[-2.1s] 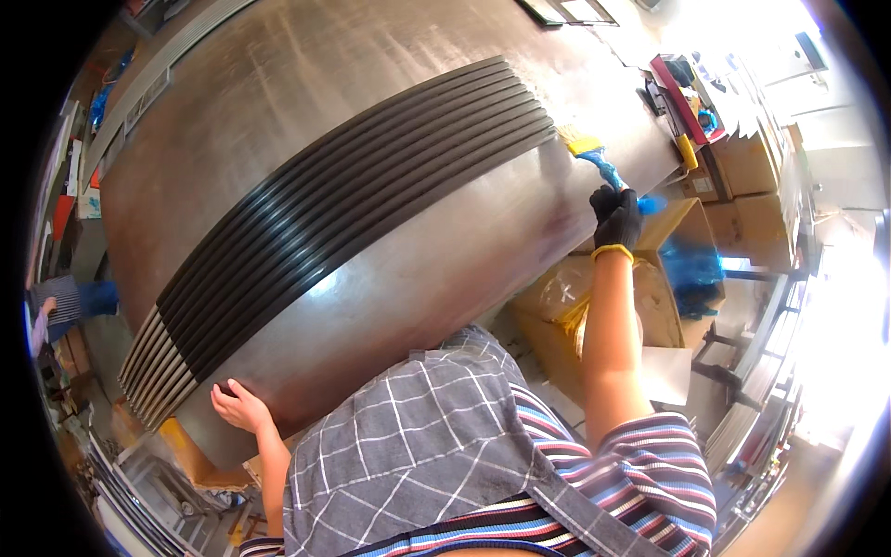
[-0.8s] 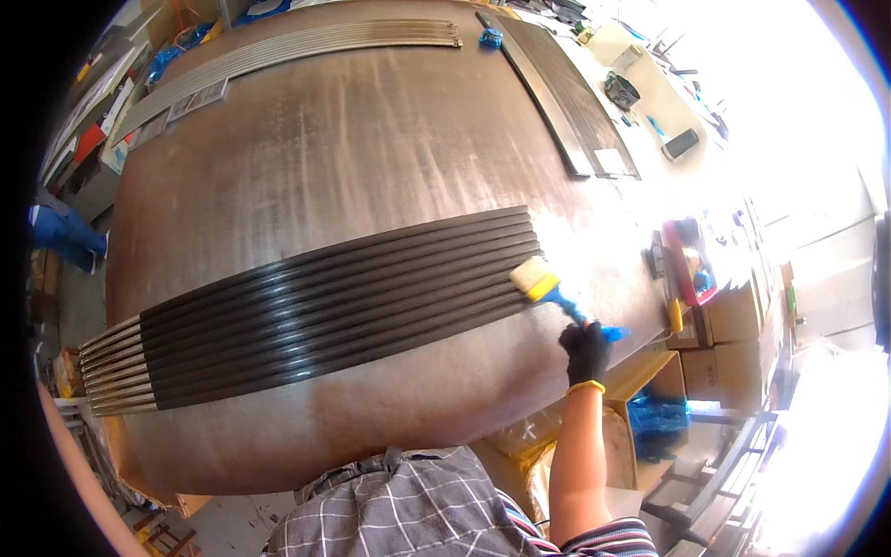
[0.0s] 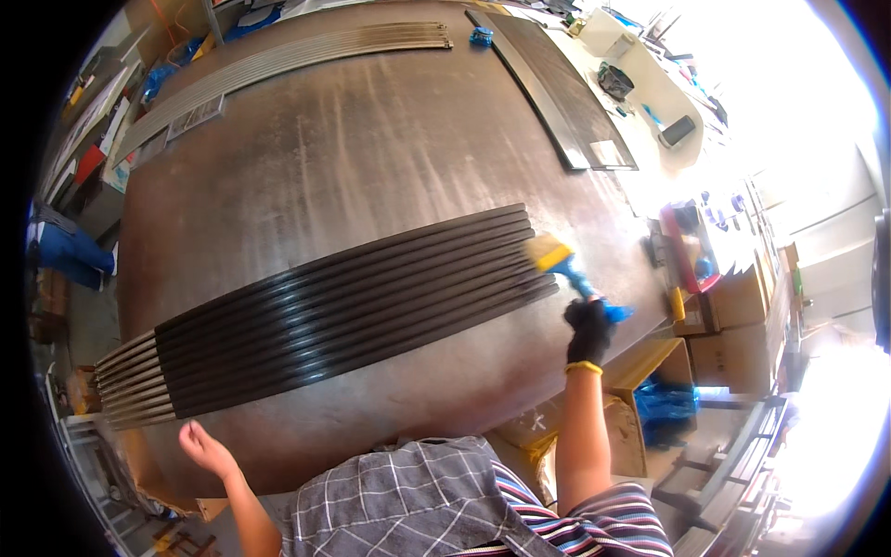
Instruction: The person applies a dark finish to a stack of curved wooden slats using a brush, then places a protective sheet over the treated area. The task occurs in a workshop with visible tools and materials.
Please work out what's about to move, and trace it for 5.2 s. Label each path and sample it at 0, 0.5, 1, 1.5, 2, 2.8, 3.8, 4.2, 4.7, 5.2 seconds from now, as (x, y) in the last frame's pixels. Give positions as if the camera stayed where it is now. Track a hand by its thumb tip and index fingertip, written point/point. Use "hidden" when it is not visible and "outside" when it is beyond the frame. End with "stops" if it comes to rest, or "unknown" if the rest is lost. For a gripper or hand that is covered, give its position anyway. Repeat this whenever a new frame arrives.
blue-handled paintbrush with yellow ferrule: (572, 274) (555, 267) (536, 249) (553, 231) (573, 227) (469, 271) (467, 370) (538, 338) (610, 301) (417, 370)
left hand: (191, 420)/(187, 419) (198, 422)/(197, 419) outside/(456, 534) outside/(417, 547) (218, 422)/(231, 429) (194, 429)/(201, 439) (188, 429)/(192, 438) (193, 434)/(190, 442) (195, 434)/(192, 441) (181, 431)/(171, 430)
right hand: (586, 296)/(579, 295) (580, 284)/(572, 285) (564, 268)/(568, 273) (558, 247)/(565, 254) (572, 238)/(570, 239) (476, 298)/(467, 283) (509, 381)/(508, 379) (583, 351)/(574, 351) (622, 317)/(620, 312) (452, 402)/(444, 395)

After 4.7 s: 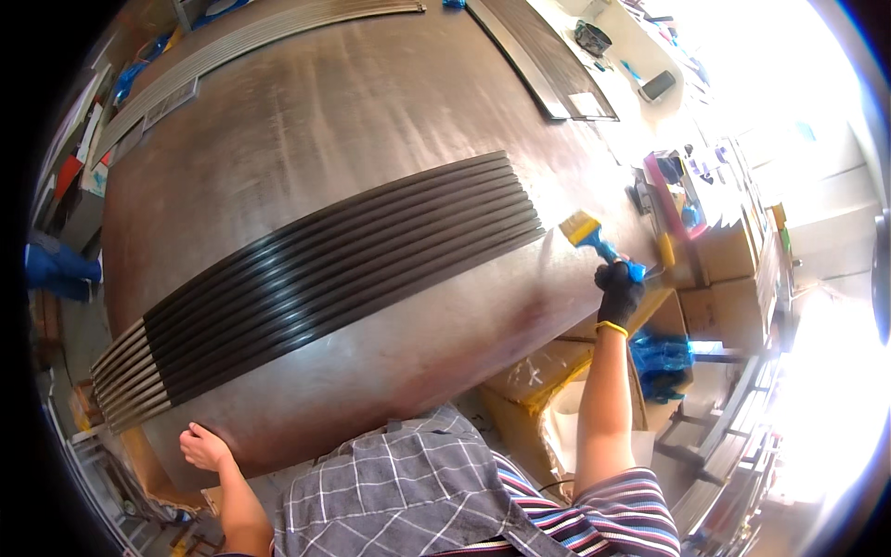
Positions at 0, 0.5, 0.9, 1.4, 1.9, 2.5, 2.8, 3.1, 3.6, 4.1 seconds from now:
blue-handled paintbrush with yellow ferrule: (601, 246) (411, 320) (366, 363) (441, 308) (319, 327) (294, 325) (359, 244) (347, 262) (275, 292) (207, 329)
left hand: (192, 420)/(190, 428) (178, 419)/(169, 419) (163, 410)/(139, 393) stops
right hand: (614, 262)/(612, 258) (448, 351)/(440, 344) (414, 377)/(405, 384) (464, 322)/(456, 330) (354, 331)/(353, 334) (323, 335)/(321, 326) (378, 267)/(367, 250) (382, 263)/(378, 259) (315, 291)/(300, 276) (236, 340)/(218, 323)

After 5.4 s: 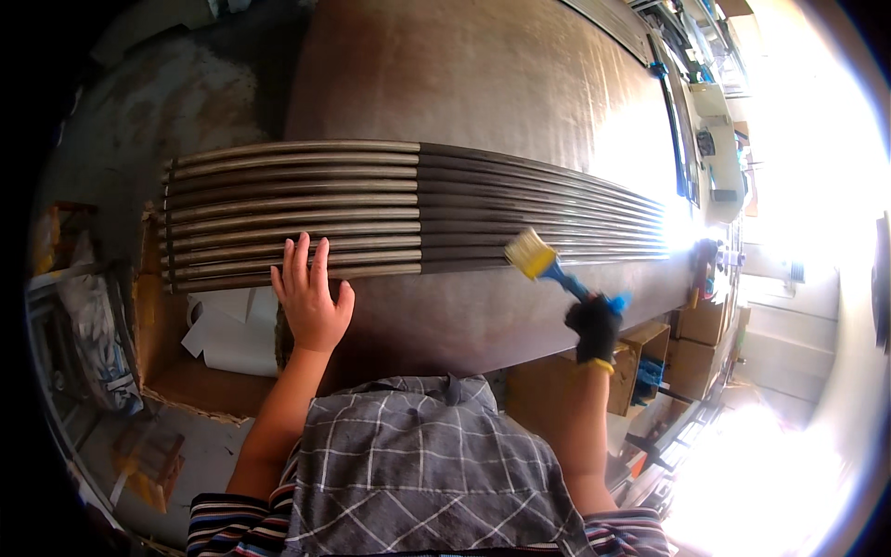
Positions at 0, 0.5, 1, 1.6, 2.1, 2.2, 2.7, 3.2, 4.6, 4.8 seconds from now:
blue-handled paintbrush with yellow ferrule: (561, 277) (548, 306) (512, 295) (570, 287) (629, 283) (655, 287) (720, 246) (738, 179) (709, 149) (707, 152)
left hand: (342, 282)/(325, 241) (342, 278)/(328, 237) (328, 274)/(316, 233) (396, 295)/(395, 257) (507, 315)/(506, 293) (509, 315)/(508, 292) (638, 311)/(645, 302) (674, 271)/(675, 262) stops
right hand: (590, 288)/(586, 291) (569, 326)/(565, 319) (541, 318)/(537, 311) (599, 304)/(591, 301) (645, 296)/(639, 291) (666, 299)/(661, 295) (730, 258)/(729, 256) (742, 184)/(740, 185) (713, 151)/(714, 154) (711, 151)/(712, 154)

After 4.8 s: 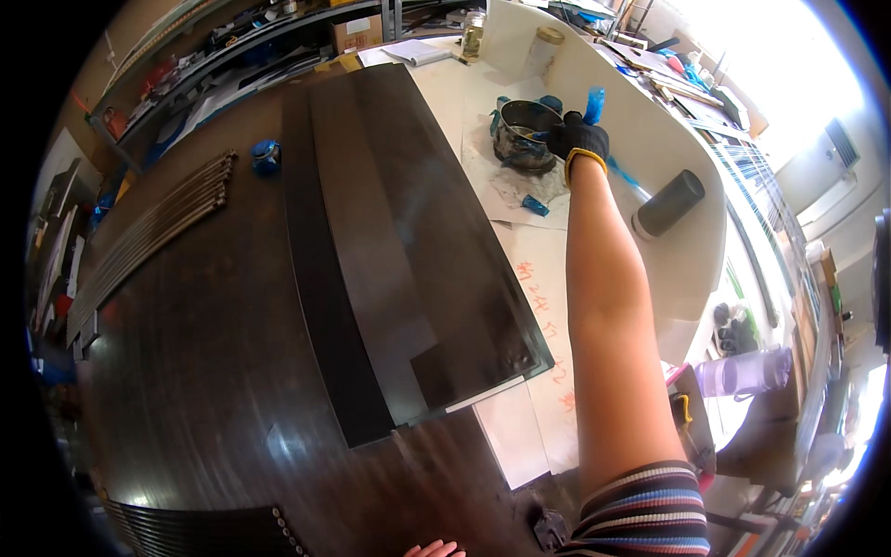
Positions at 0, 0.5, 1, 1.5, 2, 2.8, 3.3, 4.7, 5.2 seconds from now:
blue-handled paintbrush with yellow ferrule: (546, 135) (564, 136) (590, 164) (569, 199) (389, 510) outside outside outside outside
left hand: outside/(461, 552) outside/(461, 554) outside/(463, 553) outside/(472, 547) outside outside stops
right hand: (547, 123)/(564, 126) (583, 137)/(581, 143) (606, 169)/(604, 170) (586, 210)/(567, 198) (449, 537)/(427, 538) outside outside outside outside

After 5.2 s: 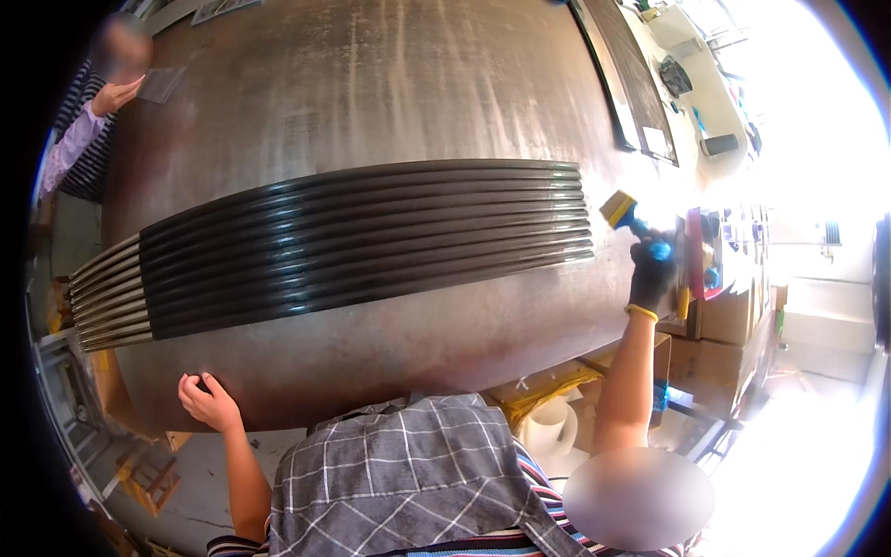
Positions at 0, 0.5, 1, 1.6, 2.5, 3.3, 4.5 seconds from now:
blue-handled paintbrush with yellow ferrule: (636, 227) (541, 219) (492, 226) (623, 200) (538, 171) (381, 210) (493, 304)
right hand: (639, 241)/(641, 230) (580, 237)/(574, 229) (523, 249)/(514, 228) (633, 206)/(630, 211) (538, 193)/(539, 176) (405, 245)/(413, 231) (511, 336)/(511, 324)

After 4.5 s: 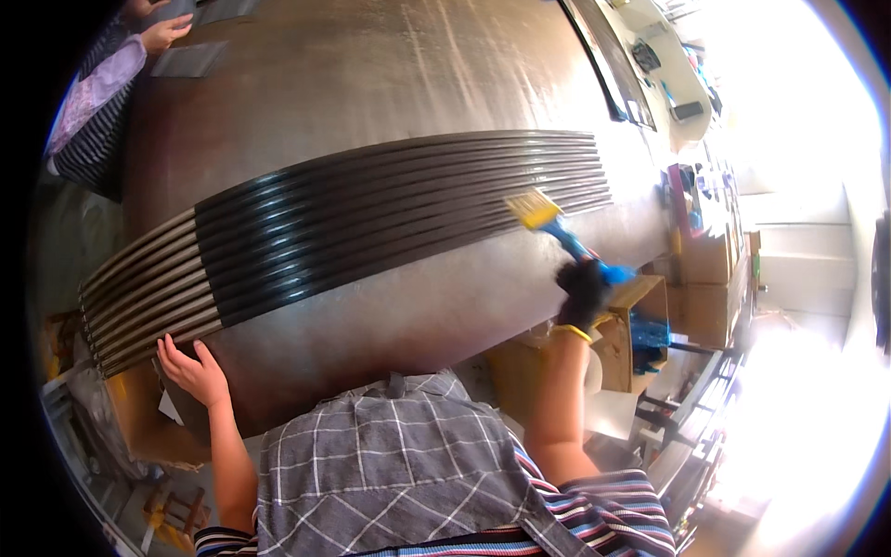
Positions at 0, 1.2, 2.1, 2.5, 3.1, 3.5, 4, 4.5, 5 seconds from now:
blue-handled paintbrush with yellow ferrule: (562, 237) (623, 211) (375, 330) (349, 330) (303, 316) (258, 328) (331, 320) (312, 299) (325, 288)
left hand: (192, 343)/(166, 333) (185, 342)/(160, 328) (201, 338)/(173, 307) (205, 338)/(176, 306) (208, 339)/(179, 308) (198, 333)/(172, 303) (190, 330)/(168, 298) (223, 356)/(225, 316) (418, 537)/(481, 494)
right hand: (581, 258)/(577, 251) (635, 231)/(633, 223) (418, 350)/(415, 340) (386, 356)/(385, 347) (334, 341)/(334, 325) (291, 338)/(290, 316) (328, 348)/(342, 333) (339, 313)/(340, 302) (343, 303)/(345, 291)

